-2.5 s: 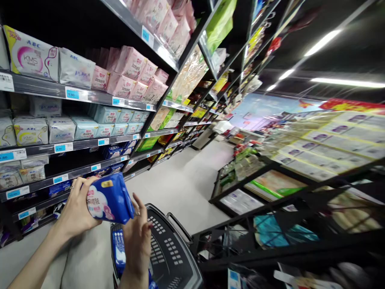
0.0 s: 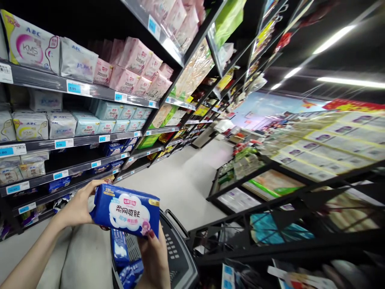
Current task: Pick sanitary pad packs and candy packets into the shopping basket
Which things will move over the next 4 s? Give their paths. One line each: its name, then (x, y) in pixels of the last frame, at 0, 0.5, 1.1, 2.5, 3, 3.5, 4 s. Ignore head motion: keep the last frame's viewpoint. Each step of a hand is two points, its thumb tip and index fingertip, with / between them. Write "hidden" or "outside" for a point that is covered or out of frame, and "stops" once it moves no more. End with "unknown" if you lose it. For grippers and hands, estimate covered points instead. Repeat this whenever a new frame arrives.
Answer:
dark blue sanitary pad pack: (126, 210) (126, 211) (124, 207) (125, 211) (124, 212) (119, 215) (151, 271)
left hand: (107, 221)/(108, 184) (107, 222)/(108, 185) (111, 220)/(106, 184) (106, 220)/(111, 183) (110, 225)/(113, 185) (116, 226)/(115, 190) (111, 201)/(108, 189)
right hand: (150, 224)/(148, 203) (149, 222)/(147, 202) (146, 208)/(137, 206) (145, 218)/(144, 204) (147, 220)/(145, 204) (141, 222)/(140, 209) (162, 267)/(166, 273)

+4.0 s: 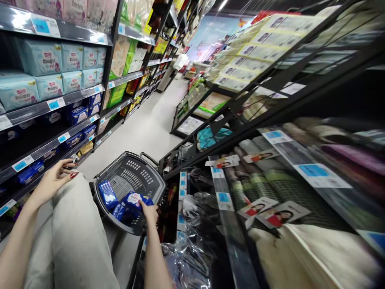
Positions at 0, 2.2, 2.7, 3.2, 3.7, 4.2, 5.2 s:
dark blue sanitary pad pack: hidden hidden hidden (49, 162) (57, 182) (56, 182) (56, 188)
left hand: (77, 171)/(74, 161) (56, 121)/(54, 116) (60, 117)/(56, 114) (28, 149)/(27, 149) (16, 161)/(35, 159) (11, 161)/(36, 156) (6, 204)/(32, 164)

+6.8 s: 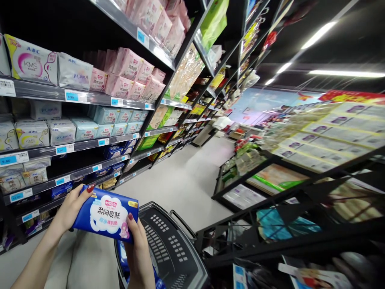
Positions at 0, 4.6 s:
dark blue sanitary pad pack: (106, 214) (115, 212)
left hand: (94, 184)/(91, 197) (106, 217)/(111, 187)

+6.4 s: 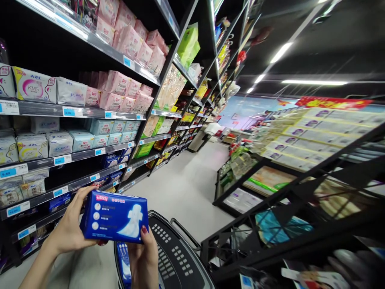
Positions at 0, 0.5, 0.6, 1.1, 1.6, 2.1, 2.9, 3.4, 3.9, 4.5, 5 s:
dark blue sanitary pad pack: (116, 218) (115, 218) (115, 218) (115, 218) (111, 219) (112, 224) (110, 243) (99, 242) (103, 233) (112, 227) (145, 237)
right hand: (142, 223)/(136, 211) (141, 222)/(136, 211) (141, 223)/(136, 211) (149, 232)/(137, 208) (132, 222)/(130, 208) (136, 251)/(139, 208) (142, 260)/(146, 217) (119, 222)/(114, 212) (112, 261)/(138, 210) (136, 255)/(143, 212) (165, 246)/(166, 234)

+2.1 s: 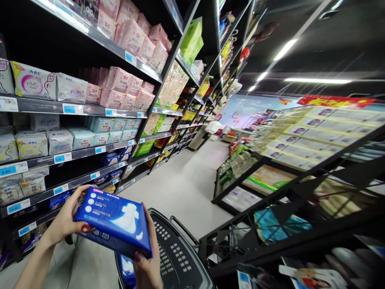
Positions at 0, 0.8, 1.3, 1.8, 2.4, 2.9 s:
dark blue sanitary pad pack: (113, 222) (111, 242) (100, 240) (103, 231) (113, 225) (146, 235)
left hand: (89, 223)/(93, 187) (76, 263)/(89, 194) (87, 223)/(99, 195) (76, 229)/(90, 188) (89, 239)/(93, 190) (107, 232)/(111, 197)
right hand: (137, 249)/(139, 206) (144, 259)/(147, 215) (120, 220)/(115, 211) (113, 259)/(139, 209) (137, 253)/(144, 210) (166, 244)/(167, 232)

